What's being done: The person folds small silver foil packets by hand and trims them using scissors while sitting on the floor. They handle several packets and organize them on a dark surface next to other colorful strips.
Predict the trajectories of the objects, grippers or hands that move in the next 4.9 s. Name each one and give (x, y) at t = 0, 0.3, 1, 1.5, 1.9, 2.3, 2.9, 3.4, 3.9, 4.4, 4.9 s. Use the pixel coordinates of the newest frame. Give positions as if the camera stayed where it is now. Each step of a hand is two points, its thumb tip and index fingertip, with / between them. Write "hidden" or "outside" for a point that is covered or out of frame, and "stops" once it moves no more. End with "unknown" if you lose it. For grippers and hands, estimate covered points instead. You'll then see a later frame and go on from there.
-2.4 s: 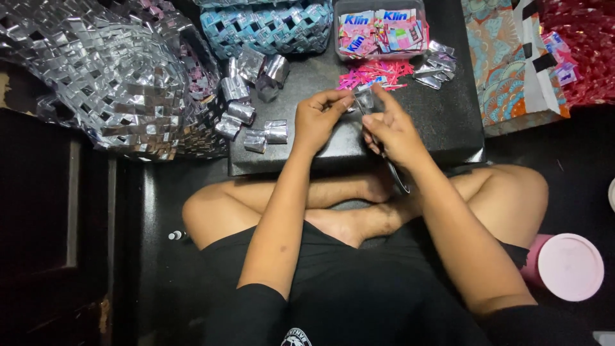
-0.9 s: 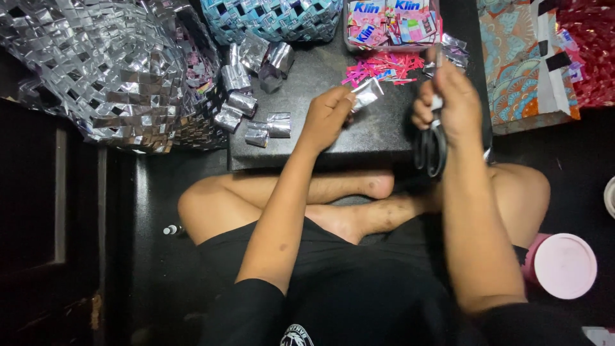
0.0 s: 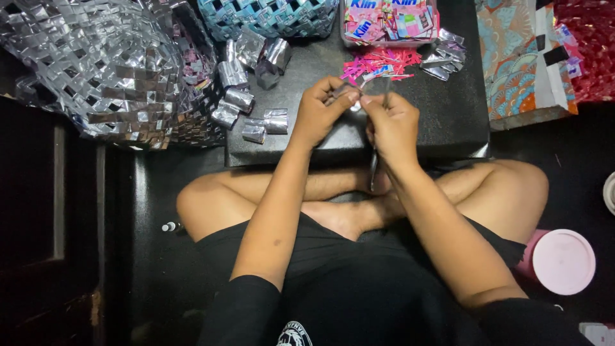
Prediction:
black and gray scissors: (376, 144) (394, 149) (407, 153) (411, 147) (436, 136) (443, 115) (448, 122) stops
small silver foil packet: (350, 94) (339, 86) (358, 95) (366, 93) (366, 90) (366, 95) (371, 107) (368, 109) (371, 112) (366, 133) (373, 132)
left hand: (357, 95)/(350, 93) (344, 93)/(341, 85) (354, 103)/(337, 96) (357, 103)/(339, 96) (352, 101)/(346, 89) (356, 104)/(354, 87) (367, 122)/(366, 97) (365, 122)/(366, 101) (371, 120)/(375, 94) (361, 133)/(367, 128) (356, 135)/(363, 134)
right hand: (367, 101)/(366, 105) (386, 103)/(378, 86) (379, 107)/(365, 93) (399, 96)/(379, 87) (426, 90)/(424, 60) (421, 102)/(428, 73) (382, 108)/(382, 94) (381, 118)/(382, 110) (382, 111)/(383, 119) (377, 135)/(379, 137) (392, 143)/(385, 133)

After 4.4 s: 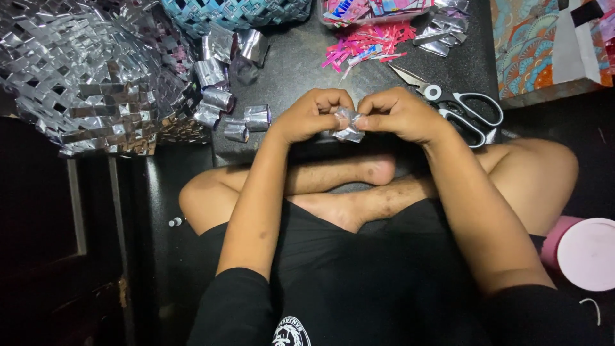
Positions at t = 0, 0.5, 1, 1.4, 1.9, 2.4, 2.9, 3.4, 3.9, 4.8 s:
small silver foil packet: (348, 124) (354, 123) (354, 116) (355, 111) (355, 108) (357, 112) (350, 168) (351, 209) (362, 242) (380, 254)
left hand: (342, 124)/(349, 118) (335, 127)/(344, 125) (334, 128)/(345, 119) (337, 126)/(344, 118) (342, 124)/(343, 117) (357, 131)/(355, 123) (344, 182)/(347, 175) (359, 206)/(356, 205) (367, 225)/(355, 230) (359, 266)/(362, 255)
right hand: (359, 126)/(363, 127) (373, 133)/(366, 124) (367, 131)/(367, 115) (359, 123)/(371, 106) (357, 118)/(367, 102) (370, 105)/(367, 77) (365, 179)/(358, 161) (369, 233)/(366, 226) (376, 252)/(381, 259) (400, 267)/(408, 260)

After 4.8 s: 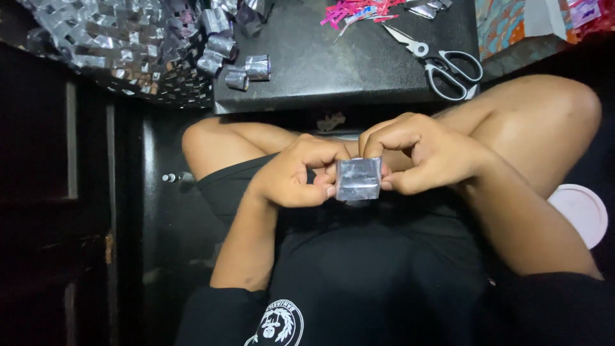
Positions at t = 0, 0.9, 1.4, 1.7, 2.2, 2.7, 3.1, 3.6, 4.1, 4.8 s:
small silver foil packet: (358, 179) (371, 121) (353, 101) (350, 93) (352, 87) (367, 95) (358, 84) (356, 129) (363, 133) (359, 101)
left hand: (338, 193)/(341, 184) (373, 157)/(368, 140) (344, 102)/(339, 92) (344, 98)/(341, 111) (341, 89)/(341, 102) (361, 93)/(357, 91) (356, 83)/(354, 88) (354, 128)/(341, 133) (355, 134)/(346, 138) (350, 108)/(344, 95)
right hand: (377, 189)/(385, 182) (373, 110)/(385, 84) (342, 109)/(355, 114) (355, 89)/(357, 83) (353, 79)/(357, 93) (372, 86)/(365, 89) (361, 90)/(358, 80) (364, 134)/(374, 138) (374, 137)/(369, 133) (371, 107)/(369, 85)

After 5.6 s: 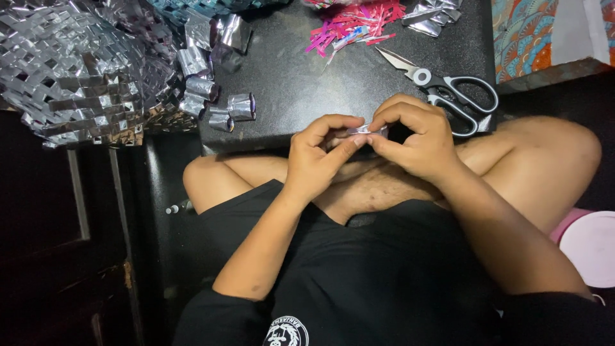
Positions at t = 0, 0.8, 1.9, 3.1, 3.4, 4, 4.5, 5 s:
small silver foil packet: (366, 131) (361, 124) (370, 133) (370, 153) (368, 157) (371, 139) (385, 152) (385, 163)
left hand: (367, 141)/(362, 124) (358, 135)/(352, 124) (368, 144)/(360, 149) (358, 138)/(353, 141) (354, 140)/(351, 147) (377, 154)/(360, 150) (378, 163)/(375, 172) (384, 174)/(382, 185)
right hand: (369, 135)/(373, 130) (382, 122)/(374, 112) (379, 118)/(375, 116) (372, 139)/(372, 142) (370, 140)/(370, 145) (375, 135)/(383, 131) (383, 135)/(375, 124) (371, 139)/(386, 142)

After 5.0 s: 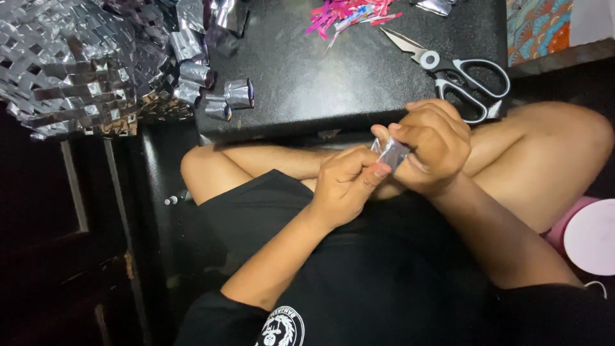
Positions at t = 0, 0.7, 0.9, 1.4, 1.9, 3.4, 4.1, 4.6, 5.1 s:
small silver foil packet: (390, 153) (391, 146) (396, 150) (376, 146) (367, 167) (354, 141) (355, 138) (350, 134) (350, 133)
left hand: (389, 164)/(387, 176) (383, 148)/(384, 171) (388, 155)/(392, 178) (373, 156)/(361, 157) (368, 179)/(351, 173) (366, 161)/(358, 158) (352, 152)/(355, 162) (358, 145)/(354, 149) (364, 144)/(358, 141)
right hand: (375, 128)/(391, 130) (382, 131)/(378, 112) (379, 126)/(388, 122) (382, 157)/(376, 133) (384, 170)/(384, 175) (373, 151)/(350, 135) (362, 147)/(360, 145) (363, 131)/(355, 132) (359, 140)/(359, 131)

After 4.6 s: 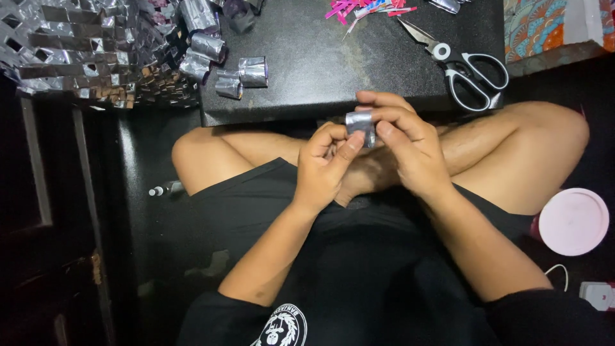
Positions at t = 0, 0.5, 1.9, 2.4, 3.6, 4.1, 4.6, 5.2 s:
small silver foil packet: (360, 128) (357, 128) (365, 139) (366, 145) (345, 149) (369, 137) (364, 135) (373, 131)
left hand: (368, 139)/(363, 144) (372, 139)/(365, 136) (375, 155)/(363, 140) (381, 166)/(361, 149) (323, 150)/(333, 158) (364, 156)/(347, 137) (360, 142)/(345, 140) (372, 146)/(359, 120)
right hand: (376, 125)/(365, 126) (365, 135)/(366, 126) (363, 142)/(375, 135) (365, 132)/(376, 135) (362, 139)/(360, 137) (384, 109)/(380, 125) (376, 131)/(367, 119) (377, 124)/(387, 106)

